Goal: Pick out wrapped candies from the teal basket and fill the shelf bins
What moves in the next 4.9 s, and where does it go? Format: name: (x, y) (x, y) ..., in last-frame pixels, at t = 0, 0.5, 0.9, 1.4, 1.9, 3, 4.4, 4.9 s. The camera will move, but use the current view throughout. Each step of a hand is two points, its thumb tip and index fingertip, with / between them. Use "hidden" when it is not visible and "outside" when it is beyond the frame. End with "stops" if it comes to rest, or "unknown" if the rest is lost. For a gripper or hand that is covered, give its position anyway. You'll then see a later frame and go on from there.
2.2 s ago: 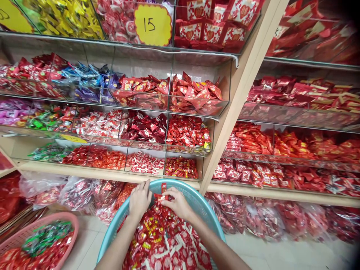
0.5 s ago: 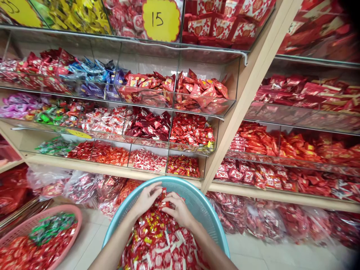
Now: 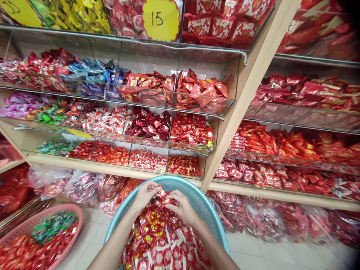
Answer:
handful of red wrapped candies: (163, 196) (175, 196) (174, 196) (171, 195) (179, 194) (182, 193) (178, 194) (178, 195)
left hand: (161, 188)/(158, 188) (157, 195)/(158, 192) (160, 189)/(162, 189) (171, 195)/(169, 192) (164, 190)/(164, 188) (159, 202)/(159, 201) (163, 191)/(163, 188) (162, 191)/(160, 188)
right hand: (167, 205)/(164, 198) (173, 198)/(172, 193) (171, 199)/(170, 194) (170, 198)/(169, 192) (176, 193)/(174, 189) (183, 191)/(179, 187) (182, 192)/(177, 189) (181, 194)/(176, 192)

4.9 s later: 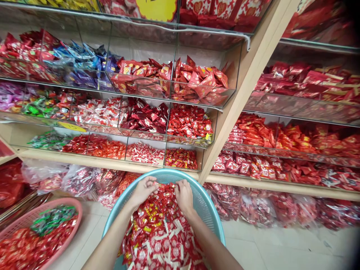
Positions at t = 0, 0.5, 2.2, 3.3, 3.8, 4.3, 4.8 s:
handful of red wrapped candies: (175, 187) (180, 186) (166, 194) (194, 126) hidden hidden hidden
left hand: (160, 185)/(158, 181) (148, 182)/(149, 182) unknown
right hand: (178, 187)/(174, 184) (180, 184)/(176, 182) (166, 196)/(163, 193) (183, 129)/(195, 120) (186, 129)/(193, 117) (188, 126)/(191, 119) (190, 121)/(192, 117)

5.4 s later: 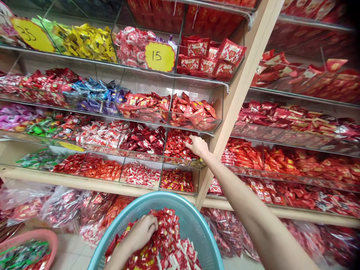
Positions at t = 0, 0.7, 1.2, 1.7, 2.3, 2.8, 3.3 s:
handful of red wrapped candies: hidden hidden (190, 147) (180, 211) (182, 218) (193, 215) (188, 215)
left hand: (152, 225)/(156, 233) (151, 226)/(156, 232) (153, 221)/(158, 228) (156, 209)/(162, 211) (177, 227)/(179, 216) (179, 225)/(180, 227) (175, 209)/(179, 209)
right hand: (185, 142)/(188, 139) (182, 143)/(186, 140) (184, 148)/(187, 145) (176, 213)/(179, 215) (179, 218)/(177, 220) (191, 210)/(187, 212) (186, 210)/(182, 214)

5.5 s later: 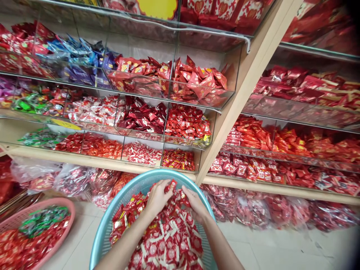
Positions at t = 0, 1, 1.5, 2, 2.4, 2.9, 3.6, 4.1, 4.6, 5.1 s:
left hand: (172, 190)/(174, 183) (179, 216)/(178, 216) (174, 191)/(175, 192) (185, 198)/(187, 194) (187, 203)/(192, 200) (161, 188)/(163, 187) (164, 189)/(165, 185) (176, 198)/(176, 195) (169, 185)/(173, 182) (161, 173)/(163, 168)

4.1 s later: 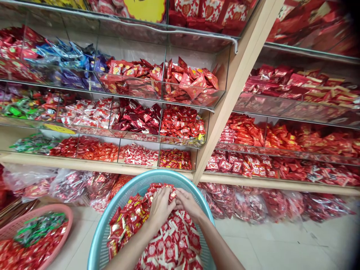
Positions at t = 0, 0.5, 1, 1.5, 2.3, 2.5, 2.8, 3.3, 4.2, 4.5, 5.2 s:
handful of red wrapped candies: hidden hidden hidden hidden hidden hidden hidden hidden (182, 133) (167, 178) (169, 184)
left hand: (173, 198)/(173, 195) (166, 185)/(170, 183) (158, 174)/(159, 169) (153, 172)/(153, 172) (155, 175)/(155, 173) (155, 175)/(155, 173) (154, 175)/(155, 173) (154, 175)/(155, 173) (156, 175)/(156, 173) (156, 176)/(156, 171) (165, 185)/(168, 180)
right hand: (177, 191)/(171, 191) (181, 187)/(178, 188) (179, 189)/(176, 191) (195, 186)/(194, 182) (182, 134)/(181, 123) (174, 130)/(177, 118) (169, 128)/(177, 119) (176, 126)/(176, 120) (176, 134)/(177, 134) (163, 177)/(165, 179) (165, 182)/(165, 186)

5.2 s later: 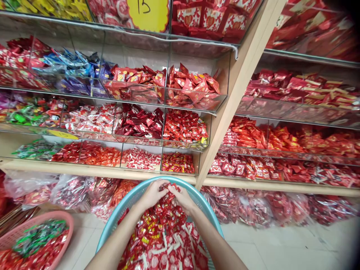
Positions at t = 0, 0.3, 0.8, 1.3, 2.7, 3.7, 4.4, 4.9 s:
left hand: (169, 190)/(172, 185) (167, 186)/(168, 182) (169, 194)/(170, 193) (173, 193)/(174, 190) (168, 192)/(171, 187) (155, 192)/(155, 190) (154, 177)/(155, 172) (152, 178)/(151, 179)
right hand: (169, 186)/(169, 190) (174, 186)/(174, 188) (175, 186)/(175, 189) (173, 188)/(171, 192) (173, 191)/(171, 188) (176, 188)/(175, 183) (179, 193)/(177, 190) (182, 205)/(181, 201)

